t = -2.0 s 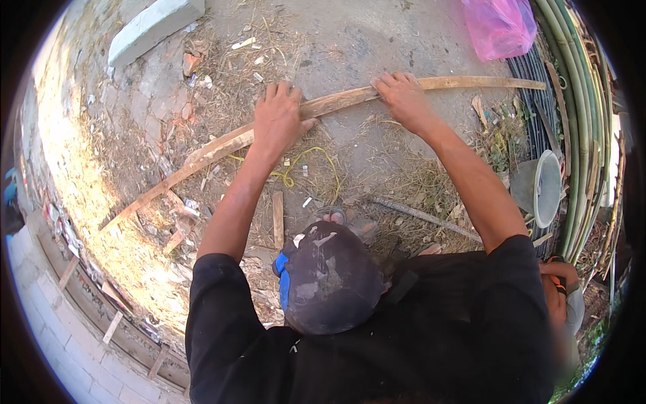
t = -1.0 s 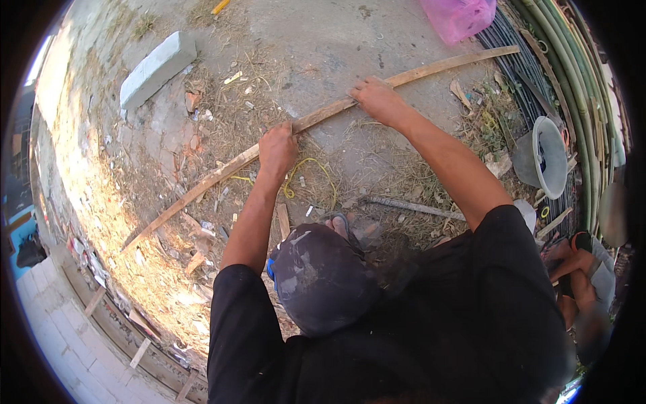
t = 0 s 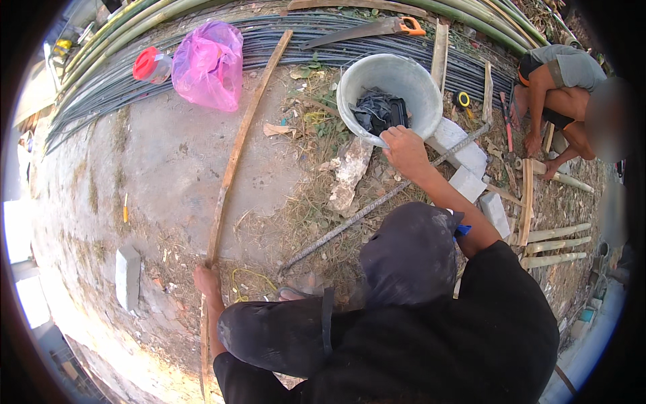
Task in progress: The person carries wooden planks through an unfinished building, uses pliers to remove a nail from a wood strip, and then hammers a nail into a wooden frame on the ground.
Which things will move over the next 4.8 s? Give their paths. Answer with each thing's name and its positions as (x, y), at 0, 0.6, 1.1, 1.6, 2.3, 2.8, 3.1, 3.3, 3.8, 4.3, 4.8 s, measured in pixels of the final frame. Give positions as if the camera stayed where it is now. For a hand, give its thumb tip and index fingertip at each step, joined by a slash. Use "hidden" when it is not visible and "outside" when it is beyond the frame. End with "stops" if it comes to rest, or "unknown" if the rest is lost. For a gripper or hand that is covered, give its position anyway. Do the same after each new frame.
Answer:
long wooden strip: (217, 227) (218, 217) (216, 221) (216, 226) (224, 199) (432, 163) (432, 163) (432, 163) (432, 163) (432, 163) (183, 269)
red-handled hammer: (507, 126) (507, 126) (507, 126) (507, 126) (507, 126) (507, 126) (507, 126) (507, 126) (519, 138) (514, 125) (539, 90)
black plastic bag: (382, 111) (382, 111) (414, 122) (405, 120) stops
metal nail: hidden hidden hidden hidden (393, 76) (385, 95) (344, 122) (243, 154) (214, 177) (234, 233) (216, 219)
left hand: (214, 265)/(207, 267) (215, 268)/(206, 264) (215, 272)/(205, 268) (215, 271)/(207, 268) (212, 254)/(199, 246) (380, 123)/(368, 106) (379, 123)/(375, 132) (277, 151)/(272, 150) (225, 182)/(220, 188) (239, 236)/(238, 239) (216, 223)/(214, 223)
right hand: (385, 148)/(386, 138) (391, 128)/(376, 118) (408, 109)/(415, 109) (384, 100)/(387, 100) (395, 77)/(399, 79) (405, 83)/(401, 86) (412, 101)/(406, 97) (503, 135)/(499, 132) (517, 143)/(520, 147) (514, 121)/(510, 109) (539, 94)/(540, 81)

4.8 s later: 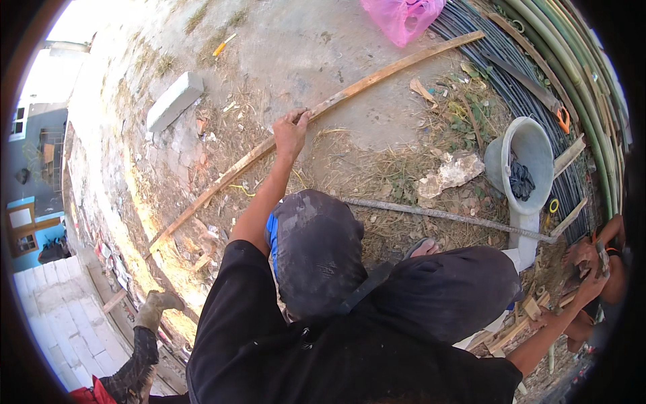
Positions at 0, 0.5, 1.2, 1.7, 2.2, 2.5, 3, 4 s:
long wooden strip: (311, 114) (301, 104) (295, 108) (288, 114) (297, 101) (293, 97) (280, 115) (237, 140)
red-handled hammer: (602, 259) (590, 137) (344, 96) (347, 101) (371, 100) (367, 100) (373, 101) (320, 111)
metal nail: (302, 113) (322, 107) (326, 111) (329, 111) (324, 110) (315, 117) stops
left hand: (310, 114)/(307, 113) (316, 108)/(316, 106) (318, 111)/(317, 107) (319, 111)/(319, 108) (316, 111)/(315, 108) (310, 127)/(302, 117) (312, 127)/(303, 119) (277, 141)/(270, 135)
right hand: (600, 261)/(607, 253) (585, 153)/(584, 140) (357, 118)/(376, 122) (355, 121)/(371, 123) (381, 118)/(394, 119) (380, 118)/(393, 119) (384, 118)/(396, 117) (333, 130)/(346, 128)

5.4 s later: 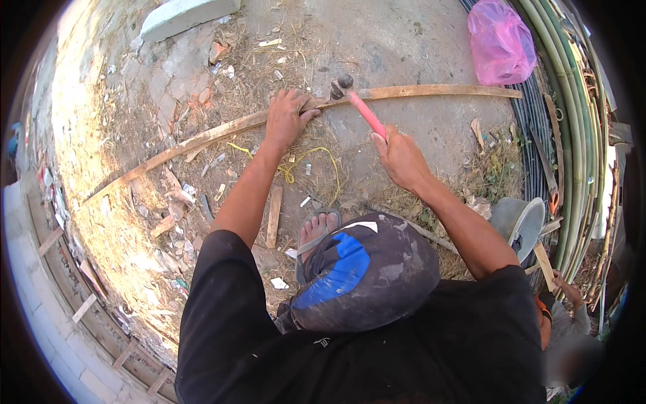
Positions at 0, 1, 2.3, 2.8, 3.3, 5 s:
long wooden strip: (307, 105) (304, 106) (304, 85) (398, 94) (343, 94) (353, 87)
red-handled hammer: (364, 110) (361, 105) (534, 172) (588, 168) (578, 216) (536, 150)
left hand: (315, 110)/(309, 96) (316, 113)/(308, 98) (285, 109)/(283, 93) (461, 114)/(465, 94) (400, 170)/(397, 164) (351, 97)/(344, 85)
right hand: (379, 126)/(387, 124) (369, 134)/(382, 136) (529, 198)/(526, 204) (580, 191)/(567, 191) (592, 200)/(578, 214) (531, 180)/(525, 194)

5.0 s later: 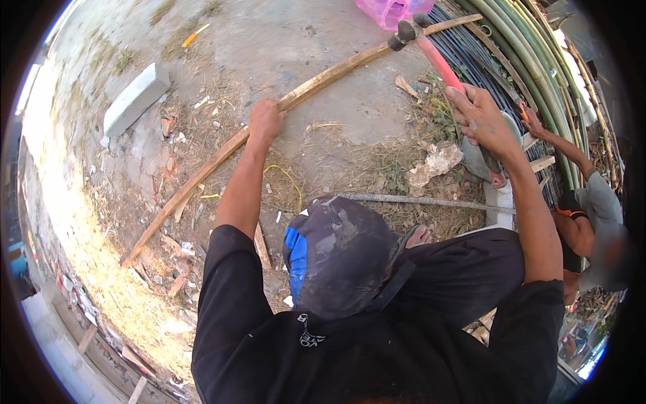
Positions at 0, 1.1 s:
long wooden strip: (283, 106) (279, 125)
left hand: (284, 115)/(275, 108) (275, 135)/(269, 122)

